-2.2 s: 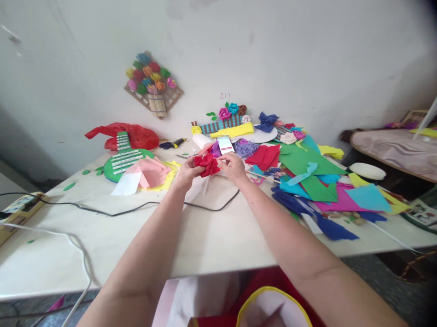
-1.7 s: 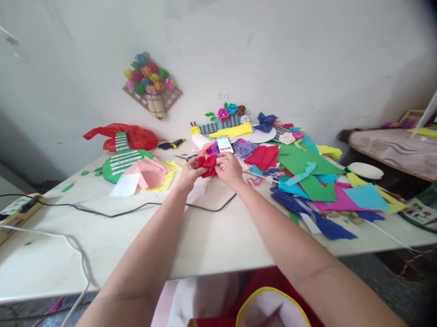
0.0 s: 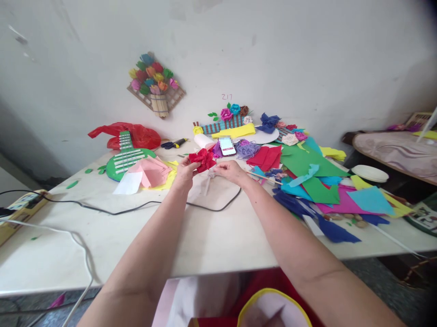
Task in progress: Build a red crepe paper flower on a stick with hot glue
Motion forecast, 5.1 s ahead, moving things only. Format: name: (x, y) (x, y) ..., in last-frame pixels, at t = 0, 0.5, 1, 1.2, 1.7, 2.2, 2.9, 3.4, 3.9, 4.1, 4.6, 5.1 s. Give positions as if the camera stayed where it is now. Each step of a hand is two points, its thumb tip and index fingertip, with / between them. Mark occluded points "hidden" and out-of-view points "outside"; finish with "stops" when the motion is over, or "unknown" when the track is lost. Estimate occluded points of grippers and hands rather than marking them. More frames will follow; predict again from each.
right hand: (213, 170)/(215, 174) (216, 158)/(217, 163) (210, 173)/(214, 174) (211, 170)/(212, 171) (210, 169)/(213, 173) (206, 171)/(207, 176) (221, 164)/(223, 172) (224, 157)/(225, 161) (214, 159)/(219, 166) (213, 164)/(217, 166) (214, 166)/(216, 170) (209, 172)/(207, 170)

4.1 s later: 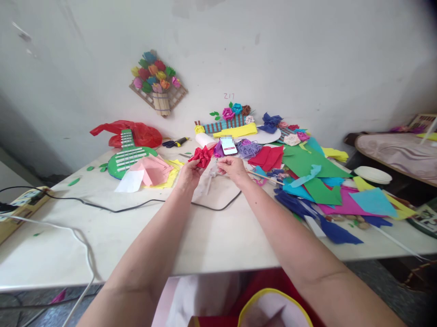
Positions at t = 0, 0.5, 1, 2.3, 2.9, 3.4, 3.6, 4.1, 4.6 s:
right hand: (215, 164)/(219, 165) (216, 165)/(217, 170) (210, 171)/(209, 169) (243, 140)/(243, 148) (212, 169)/(217, 173) (224, 148)/(226, 160) (231, 152)/(235, 161) (227, 156)/(229, 166) (222, 165)/(225, 169)

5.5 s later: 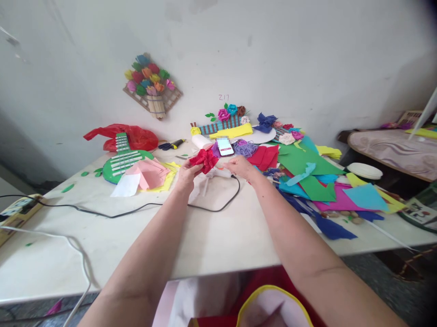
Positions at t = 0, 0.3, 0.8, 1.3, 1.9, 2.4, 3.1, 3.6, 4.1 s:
red crepe paper flower: (203, 161) (207, 162) (213, 167) (217, 169) (219, 172) (220, 172) (215, 165) (201, 160) (143, 150)
left hand: (203, 165)/(200, 158) (206, 166)/(203, 159) (211, 170)/(210, 161) (216, 173)/(214, 162) (218, 177)/(217, 163) (213, 168)/(214, 161) (211, 164)/(210, 160) (199, 154)/(204, 145) (146, 144)/(143, 134)
right hand: (221, 164)/(230, 172) (225, 164)/(224, 167) (224, 158)/(226, 162) (226, 151)/(229, 158) (221, 163)/(222, 165) (221, 161)/(221, 164) (224, 155)/(220, 156) (186, 166)/(188, 169) (200, 171)/(202, 174)

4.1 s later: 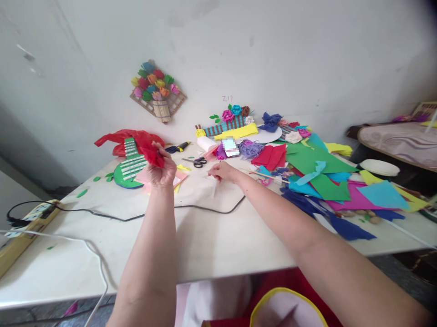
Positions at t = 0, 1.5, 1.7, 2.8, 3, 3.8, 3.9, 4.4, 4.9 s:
red crepe paper flower: (153, 154) (193, 164) (191, 166) (209, 163) (216, 165) (221, 173) (221, 173) (223, 175) (224, 175)
thin wooden stick: (269, 176) (269, 176) (269, 176) (258, 174) (253, 171) (231, 160) (231, 161) (230, 165) (227, 165)
left hand: (156, 148)/(152, 139) (186, 166)/(187, 162) (188, 166)/(188, 162) (203, 160)/(203, 158) (210, 161)/(209, 161) (215, 169)/(214, 167) (216, 169)/(215, 168) (219, 169)/(217, 169) (218, 170)/(219, 166)
right hand: (208, 173)/(210, 176) (254, 146)/(254, 149) (245, 164)/(256, 169) (261, 173)/(260, 172) unknown

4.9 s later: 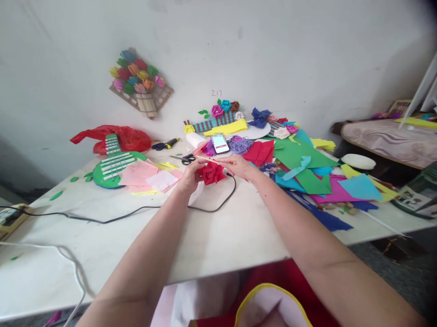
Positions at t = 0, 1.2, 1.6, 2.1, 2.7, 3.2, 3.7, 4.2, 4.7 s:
thin wooden stick: (214, 162) (215, 165) (214, 164) (214, 165) (213, 165) (213, 165) (210, 165) (202, 161) (204, 165)
right hand: (217, 164)/(212, 161) (216, 167)/(210, 164) (216, 168)/(209, 164) (221, 168)/(209, 164) (217, 168)/(209, 164) (215, 168)/(208, 165) (212, 164)/(213, 172) (204, 162)/(202, 164) (206, 164)/(203, 166)

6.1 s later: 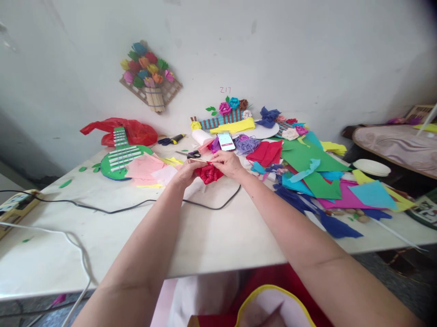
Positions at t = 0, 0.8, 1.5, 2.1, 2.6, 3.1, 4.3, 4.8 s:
right hand: (211, 163)/(207, 165) (211, 163)/(209, 165) (214, 163)/(209, 164) (214, 164)/(206, 160) (215, 164)/(216, 167) (217, 165)/(222, 169) (212, 164)/(210, 167) (212, 164)/(208, 167)

